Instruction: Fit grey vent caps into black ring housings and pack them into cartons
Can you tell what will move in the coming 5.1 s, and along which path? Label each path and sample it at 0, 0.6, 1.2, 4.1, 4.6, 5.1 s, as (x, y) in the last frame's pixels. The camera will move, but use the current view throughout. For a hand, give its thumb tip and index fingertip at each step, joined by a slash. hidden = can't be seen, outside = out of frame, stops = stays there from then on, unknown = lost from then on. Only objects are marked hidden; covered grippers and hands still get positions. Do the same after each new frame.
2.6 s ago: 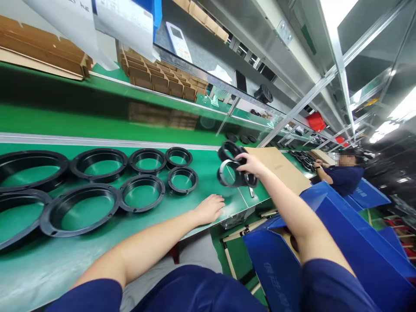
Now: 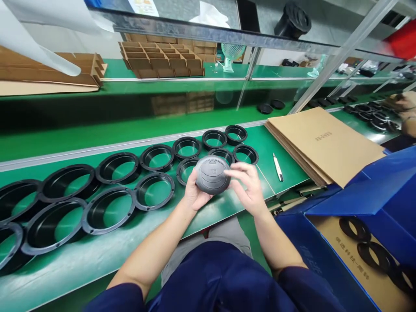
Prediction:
grey round vent cap: (213, 174) (220, 180) (223, 185) (247, 156) stops
grey round vent cap: (265, 108) (265, 108) (265, 108) (243, 107) (185, 149) (180, 175)
left hand: (196, 169)/(215, 164) (198, 167)/(222, 168) (205, 172)/(229, 174) unknown
right hand: (227, 185)/(219, 180) (243, 169)/(226, 168) (216, 210)/(216, 175) (247, 104)/(248, 104) (206, 153)/(208, 153) (199, 167)/(192, 162)

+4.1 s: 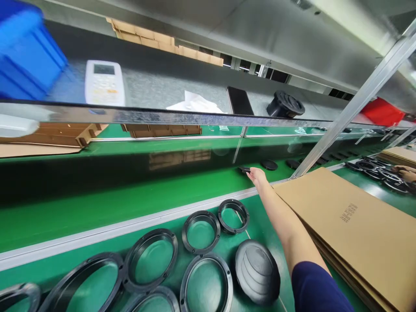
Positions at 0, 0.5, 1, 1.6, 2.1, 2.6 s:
grey round vent cap: (245, 171) hidden hidden hidden hidden (217, 255)
right hand: (249, 166)/(251, 167) outside outside outside unknown

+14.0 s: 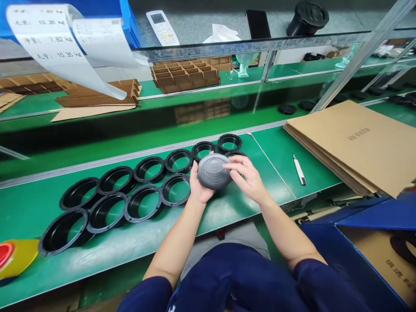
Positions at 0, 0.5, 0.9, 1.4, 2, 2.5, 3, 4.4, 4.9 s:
grey round vent cap: (214, 172) (219, 178) (218, 177) (219, 179) (219, 179) (218, 177) (221, 180) (241, 166) (244, 166)
left hand: (196, 161)/(212, 154) (201, 162)/(220, 157) (201, 163)/(219, 160) (201, 165)/(220, 161) (201, 164)/(219, 160) (201, 164)/(218, 160) (204, 166)/(221, 161) (251, 210)/(253, 203) (244, 196)/(244, 199)
right hand: (228, 176)/(220, 174) (235, 165)/(221, 168) (228, 191)/(219, 175) (225, 184)/(220, 172) (223, 184)/(219, 177) (216, 188)/(215, 191) (225, 191)/(224, 174) (236, 169)/(240, 150) (238, 143)/(243, 133)

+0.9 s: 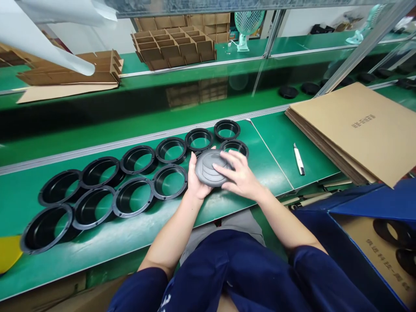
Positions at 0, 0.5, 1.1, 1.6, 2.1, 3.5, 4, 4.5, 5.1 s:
grey round vent cap: (213, 167) (215, 169) (215, 169) (214, 168) (217, 171) (238, 155) stops
grey round vent cap: (288, 92) (288, 92) (288, 92) (288, 92) (288, 92) (288, 92) (288, 92) (263, 101) (226, 113)
left hand: (194, 153)/(214, 149) (195, 154)/(215, 150) (195, 154)/(215, 149) (195, 154)/(214, 149) (198, 156)/(217, 150) (249, 203)/(251, 194) (241, 188)/(241, 189) unknown
right hand: (225, 183)/(215, 165) (222, 176)/(216, 163) (219, 176)/(215, 169) (211, 182)/(210, 185) (221, 183)/(220, 165) (233, 158)/(238, 137) (236, 130)/(241, 119) unknown

